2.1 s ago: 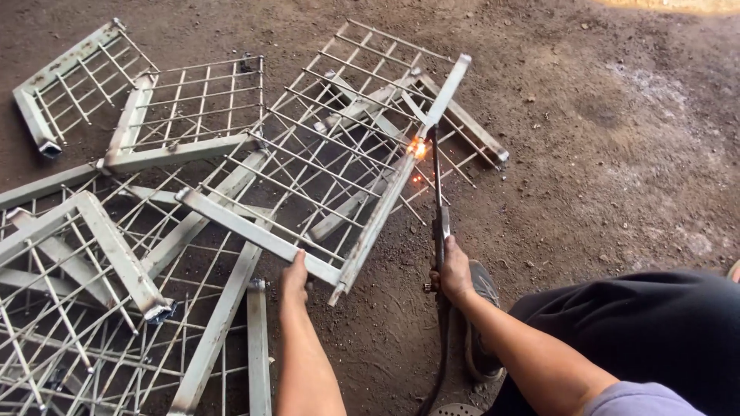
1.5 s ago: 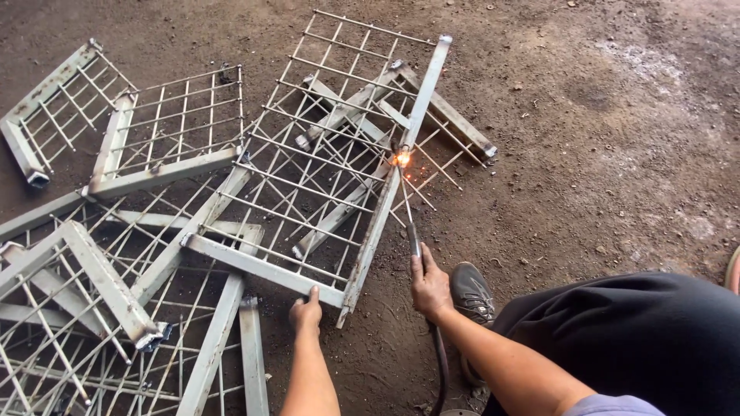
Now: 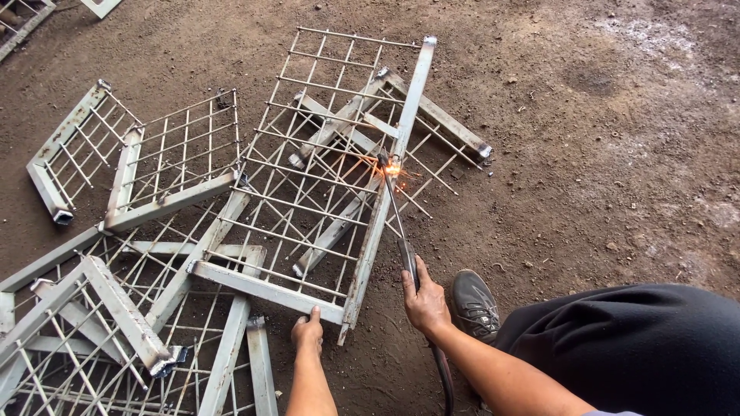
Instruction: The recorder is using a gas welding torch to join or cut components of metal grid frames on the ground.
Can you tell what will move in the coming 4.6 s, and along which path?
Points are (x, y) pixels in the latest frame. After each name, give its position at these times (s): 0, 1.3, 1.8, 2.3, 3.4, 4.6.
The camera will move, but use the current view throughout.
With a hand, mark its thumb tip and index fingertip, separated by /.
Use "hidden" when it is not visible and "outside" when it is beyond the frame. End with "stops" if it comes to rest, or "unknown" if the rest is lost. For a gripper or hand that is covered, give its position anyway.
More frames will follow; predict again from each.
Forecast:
gas cutting torch with hoses: (402, 239) (406, 239) (405, 239) (403, 238) (418, 221) (426, 204)
large grey metal grid panel with L-shaped frame: (324, 179) (322, 177) (321, 178) (322, 177) (339, 180) (291, 181)
left hand: (317, 306)/(308, 316) (317, 305)/(310, 314) (317, 306)/(311, 315) (316, 305)/(309, 315) (315, 281)/(321, 295) (268, 256)/(265, 253)
right hand: (405, 271)/(419, 254) (405, 272)/(420, 255) (404, 271)/(417, 254) (402, 269)/(416, 253) (408, 268)/(426, 243) (424, 258)/(430, 239)

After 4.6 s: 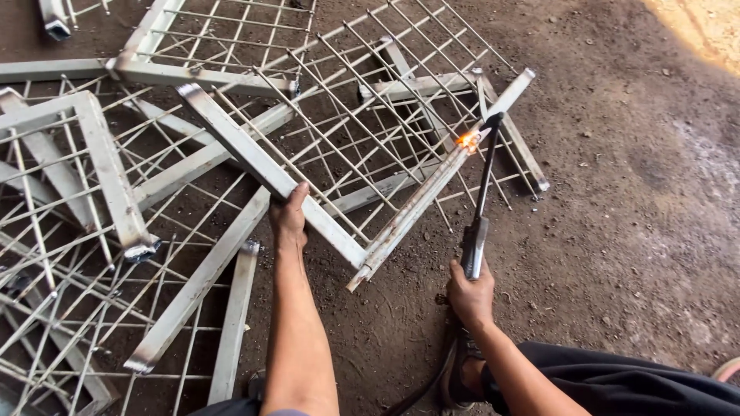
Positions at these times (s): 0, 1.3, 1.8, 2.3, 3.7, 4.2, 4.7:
gas cutting torch with hoses: (479, 217) (474, 236) (470, 234) (494, 224) (527, 211) (525, 211) (516, 198)
large grey metal grid panel with L-shaped frame: (364, 127) (419, 121) (424, 122) (391, 118) hidden hidden outside
left hand: (306, 187)/(296, 181) (350, 229)/(340, 215) (351, 233)/(341, 220) (333, 201)/(315, 192) unknown
right hand: (452, 264)/(462, 249) (477, 266)/(459, 271) (472, 263)/(456, 264) (485, 258)/(471, 255) (515, 240)/(511, 223) (518, 240)/(510, 225) (509, 231)/(498, 213)

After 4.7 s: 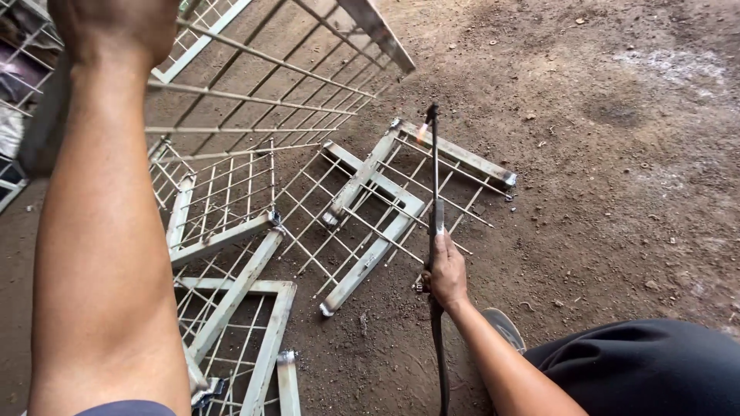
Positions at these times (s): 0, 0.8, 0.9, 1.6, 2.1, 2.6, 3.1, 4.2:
gas cutting torch with hoses: (437, 206) (309, 223) (298, 226) (282, 230) (268, 233) (267, 253) (258, 234) (253, 232)
large grey metal grid panel with L-shaped frame: (254, 81) (226, 212) (223, 220) (223, 226) (226, 230) (220, 239) (220, 235) (218, 228)
left hand: outside/(146, 1) (184, 307)/(170, 307) (188, 324)/(182, 326) (199, 349)/(186, 349) (194, 356)/(178, 359) (198, 331)/(177, 335) (190, 361)/(179, 363) (187, 363)/(176, 364)
right hand: (441, 238)/(436, 225) (330, 258)/(313, 260) (327, 264)/(310, 279) (316, 261)/(306, 294) (305, 257)/(287, 298) (302, 276)/(280, 291) (294, 259)/(282, 296) (289, 258)/(281, 296)

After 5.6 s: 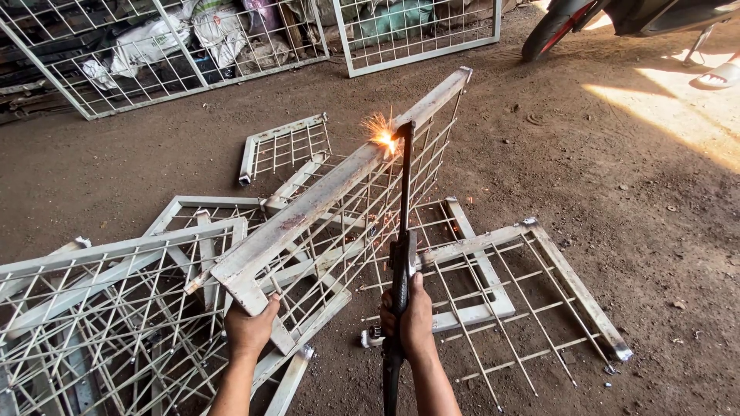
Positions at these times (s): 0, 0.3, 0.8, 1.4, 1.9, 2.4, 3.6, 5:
gas cutting torch with hoses: (404, 237) (405, 236) (406, 235) (522, 242) (634, 314) (568, 314) (557, 307) (551, 331)
large grey metal grid panel with L-shaped frame: (361, 214) (361, 214) (362, 213) (392, 217) (440, 263) (454, 265) (460, 275) (460, 275)
left hand: (276, 300)/(268, 294) (277, 300)/(270, 296) (279, 299)/(271, 294) (317, 300)/(303, 292) (410, 329)/(413, 325) (425, 394)/(436, 377) outside outside/(402, 415)
right hand: (422, 276)/(392, 303) (424, 274)/(393, 301) (424, 275)/(394, 301) (549, 283)/(500, 279) (681, 368)/(603, 357) (587, 349)/(543, 361) (581, 337)/(581, 315) (558, 348)/(575, 340)

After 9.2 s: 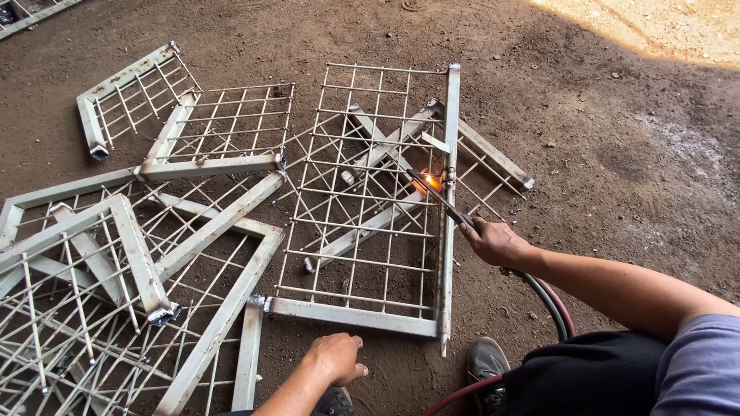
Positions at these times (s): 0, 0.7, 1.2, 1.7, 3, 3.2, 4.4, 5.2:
gas cutting torch with hoses: (456, 215) (454, 215) (450, 214) (450, 213) (450, 214) (449, 214) (425, 210) (425, 207)
left hand: (366, 377)/(354, 345) (366, 377)/(355, 346) (365, 377)/(354, 345) (365, 378)/(353, 348) (368, 378)/(354, 347) (368, 377)/(355, 347) (373, 381)/(356, 359) (376, 381)/(359, 360)
right hand: (461, 226)/(473, 222) (462, 226)/(473, 221) (459, 226)/(466, 225) (461, 228)/(466, 229) (459, 230)/(469, 224) (457, 231)/(468, 224) (434, 226)/(443, 215) (434, 223)/(443, 210)

